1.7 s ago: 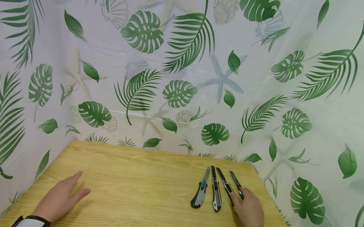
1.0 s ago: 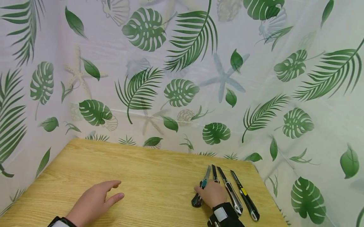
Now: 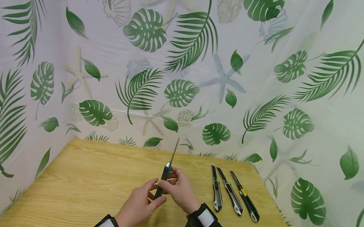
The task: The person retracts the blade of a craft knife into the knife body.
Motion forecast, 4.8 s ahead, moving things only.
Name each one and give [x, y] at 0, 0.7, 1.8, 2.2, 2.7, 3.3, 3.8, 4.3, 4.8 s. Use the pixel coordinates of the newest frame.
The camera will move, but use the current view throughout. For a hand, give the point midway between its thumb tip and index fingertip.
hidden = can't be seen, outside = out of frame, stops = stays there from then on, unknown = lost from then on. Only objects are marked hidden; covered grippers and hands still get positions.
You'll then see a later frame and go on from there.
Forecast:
craft knife with teal slider: [164, 177] [163, 179] [166, 180] [165, 181] [164, 182] [164, 182] [164, 182] [164, 181] [163, 185]
left hand: [170, 181] [171, 183] [173, 188] [173, 189] [173, 188] [173, 186] [174, 186] [173, 189] [170, 187]

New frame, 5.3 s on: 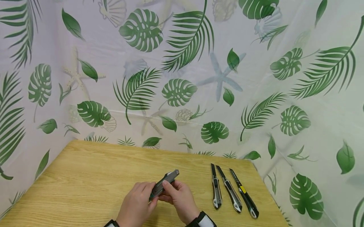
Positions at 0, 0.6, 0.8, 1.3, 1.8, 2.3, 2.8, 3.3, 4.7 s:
craft knife with teal slider: [163, 185] [160, 187] [160, 186] [139, 171] [124, 163] [118, 162] [116, 161] [116, 162] [114, 167]
black and silver craft knife: [216, 188] [216, 188] [216, 188] [216, 188] [216, 188] [216, 188] [216, 188] [214, 183] [210, 172]
left hand: [165, 185] [163, 185] [161, 185] [148, 174] [135, 167] [131, 167] [131, 166] [131, 166] [153, 175]
right hand: [169, 175] [168, 176] [171, 176] [179, 175] [183, 179] [197, 174] [214, 178] [217, 182] [214, 165]

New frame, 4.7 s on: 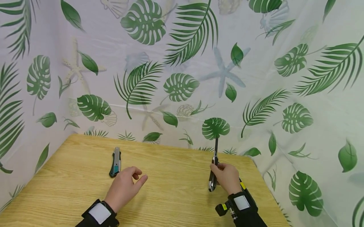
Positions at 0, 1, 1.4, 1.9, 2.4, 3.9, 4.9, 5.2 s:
black and silver craft knife: [214, 170] [185, 172] [176, 171] [172, 174] [171, 176] [169, 179] [167, 178] [167, 174]
left hand: [154, 171] [176, 182] [180, 179] [176, 179] [175, 180] [175, 184] [173, 184] [172, 182]
right hand: [215, 162] [187, 161] [177, 165] [178, 165] [182, 156] [178, 163] [174, 165] [172, 170]

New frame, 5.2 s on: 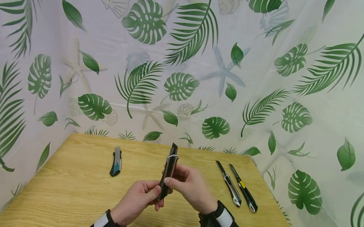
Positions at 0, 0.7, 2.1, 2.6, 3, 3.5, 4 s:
black and silver craft knife: [169, 172] [167, 174] [171, 174] [172, 173] [163, 166] [144, 159] [140, 158]
left hand: [173, 180] [172, 181] [174, 178] [173, 176] [166, 170] [153, 165] [150, 164]
right hand: [172, 169] [168, 173] [175, 166] [174, 167] [182, 163] [196, 166] [219, 167]

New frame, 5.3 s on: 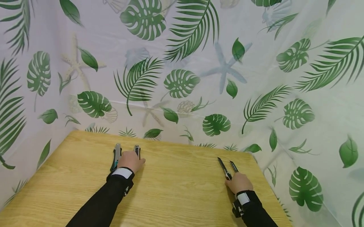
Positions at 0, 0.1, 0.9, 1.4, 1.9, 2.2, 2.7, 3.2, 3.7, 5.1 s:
black, silver and orange craft knife: [229, 177] [229, 177] [229, 173] [211, 163] [182, 159] [178, 161] [175, 163] [176, 169] [173, 171] [171, 172]
left hand: [151, 159] [151, 156] [171, 168] [177, 175] [182, 170] [180, 168] [179, 172] [181, 178] [178, 178] [175, 179]
right hand: [231, 179] [230, 179] [230, 175] [214, 153] [185, 155] [181, 157] [187, 150] [183, 151] [179, 153] [175, 160]

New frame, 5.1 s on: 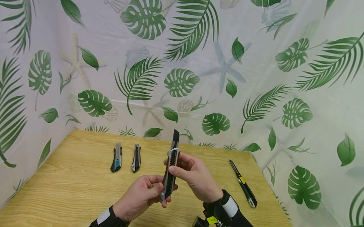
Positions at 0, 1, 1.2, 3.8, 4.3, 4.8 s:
black, silver and orange craft knife: [171, 170] [166, 164] [168, 165] [161, 161] stops
black and yellow craft knife: [243, 183] [243, 183] [243, 183] [243, 183] [245, 179] [222, 167]
left hand: [175, 177] [172, 169] [173, 171] unknown
right hand: [175, 158] [172, 162] [173, 164] [237, 168] [242, 178] [218, 159]

